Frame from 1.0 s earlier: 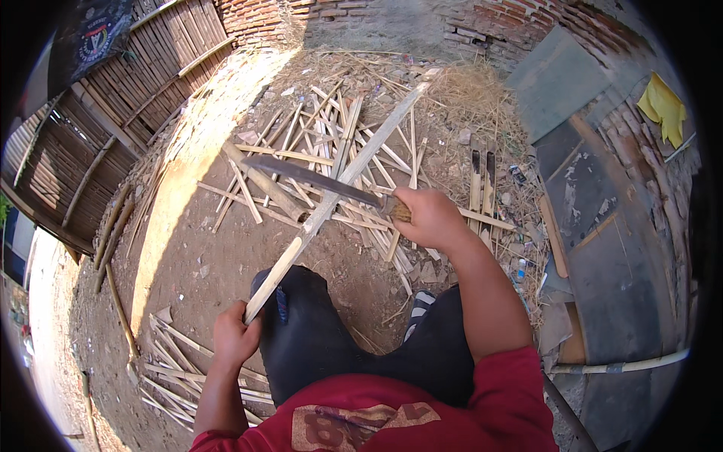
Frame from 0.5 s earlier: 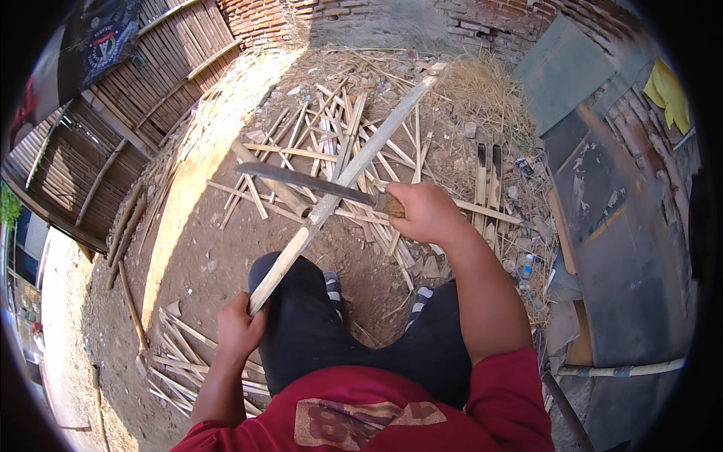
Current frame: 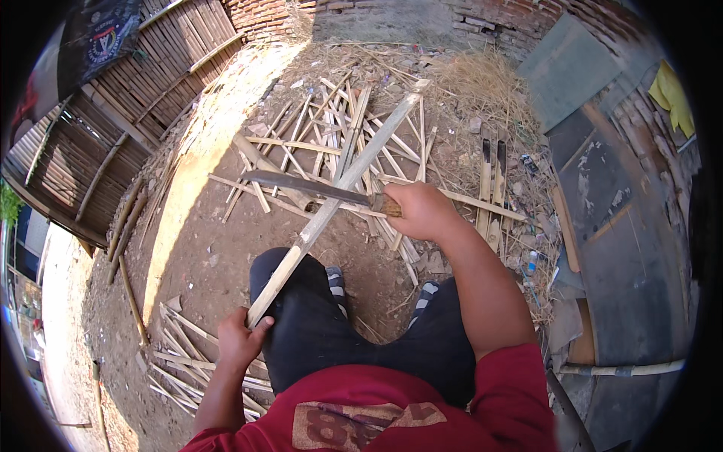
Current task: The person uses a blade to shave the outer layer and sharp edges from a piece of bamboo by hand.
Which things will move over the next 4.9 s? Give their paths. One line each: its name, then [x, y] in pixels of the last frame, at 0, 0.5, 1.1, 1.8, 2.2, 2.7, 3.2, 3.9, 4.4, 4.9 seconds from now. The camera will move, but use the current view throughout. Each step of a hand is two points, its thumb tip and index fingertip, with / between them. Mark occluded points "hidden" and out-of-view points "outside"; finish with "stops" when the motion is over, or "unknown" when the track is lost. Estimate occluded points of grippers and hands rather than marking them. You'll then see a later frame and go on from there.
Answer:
machete with wooden handle: [322, 190] [325, 186] [304, 253] [343, 152] [293, 265] [310, 217] [322, 211] [314, 230] [309, 254] [312, 251]
long split bamboo strip: [329, 208] [331, 215] [326, 219] [326, 211] [330, 208] [331, 207] [335, 221] [330, 219] stops
right hand: [394, 215]/[399, 202] [395, 214]/[394, 202] [376, 232]/[375, 220] [401, 197]/[402, 186] [368, 240]/[370, 229] [386, 220]/[387, 211] [395, 218]/[395, 207] [387, 229]/[390, 217] [381, 239]/[380, 226] [382, 240]/[383, 228]

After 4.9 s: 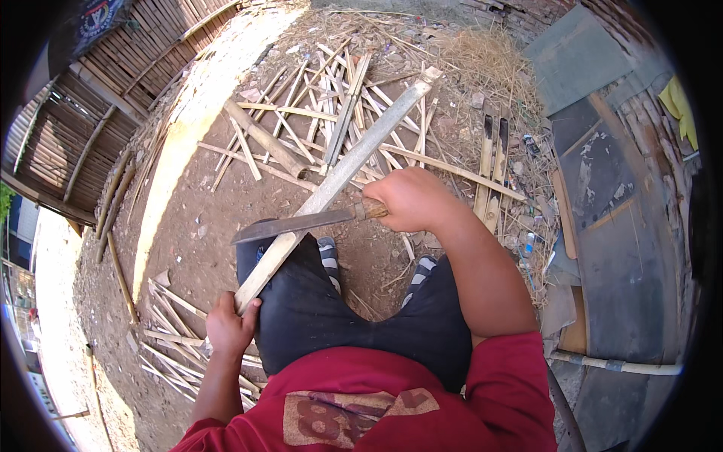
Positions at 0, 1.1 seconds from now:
machete with wooden handle: [311, 220] [320, 161]
right hand: [387, 210]/[389, 198] [394, 187]/[395, 174]

